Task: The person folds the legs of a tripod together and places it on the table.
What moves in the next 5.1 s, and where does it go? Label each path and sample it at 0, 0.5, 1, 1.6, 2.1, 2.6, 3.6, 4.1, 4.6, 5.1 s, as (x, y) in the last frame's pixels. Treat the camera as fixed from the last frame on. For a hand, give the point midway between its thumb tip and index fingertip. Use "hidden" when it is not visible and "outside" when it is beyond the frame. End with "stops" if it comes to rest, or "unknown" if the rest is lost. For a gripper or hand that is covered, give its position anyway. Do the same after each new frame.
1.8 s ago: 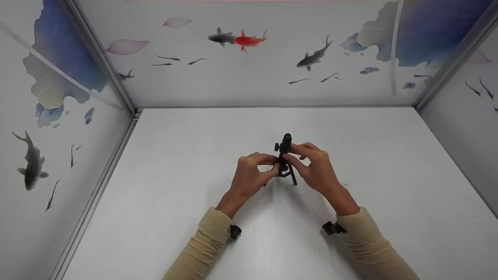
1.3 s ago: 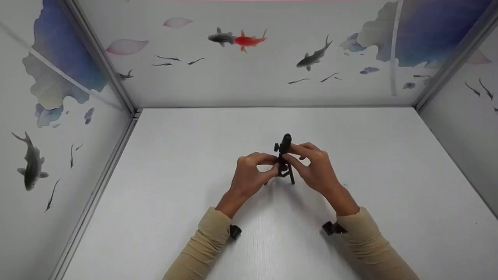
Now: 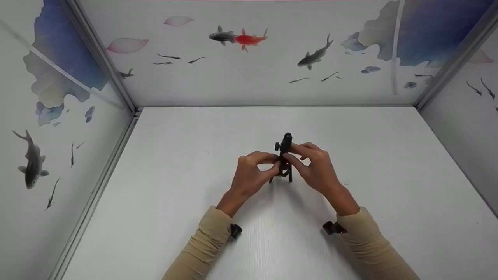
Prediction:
left hand: (282, 161) (281, 162) (277, 173) (279, 174) (278, 175) (279, 175) stops
right hand: (288, 152) (289, 152) (296, 165) (286, 175) (284, 176) (285, 177) (292, 179) (290, 178) stops

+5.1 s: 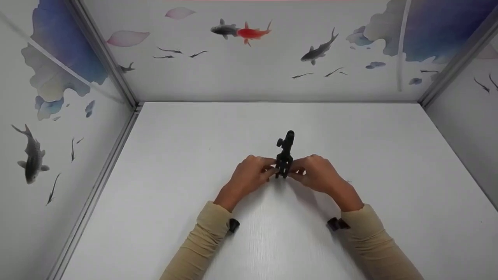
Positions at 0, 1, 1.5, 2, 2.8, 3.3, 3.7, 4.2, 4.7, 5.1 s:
left hand: (284, 169) (286, 176) (289, 176) (287, 177) (287, 177) (287, 177) (287, 177) (287, 177) (288, 172) (286, 148)

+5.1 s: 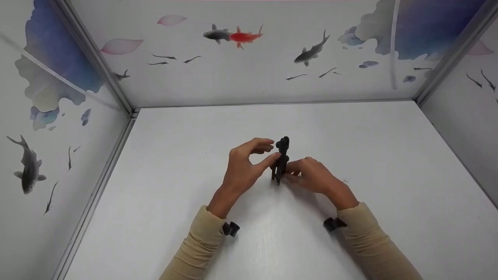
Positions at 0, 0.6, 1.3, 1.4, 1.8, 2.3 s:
black mini tripod: (281, 160) (278, 162) (273, 160) (273, 160) (269, 166) (269, 175)
left hand: (280, 151) (280, 149) (264, 148) (262, 148) (254, 161) (252, 174)
right hand: (285, 177) (285, 179) (293, 172) (295, 171) stops

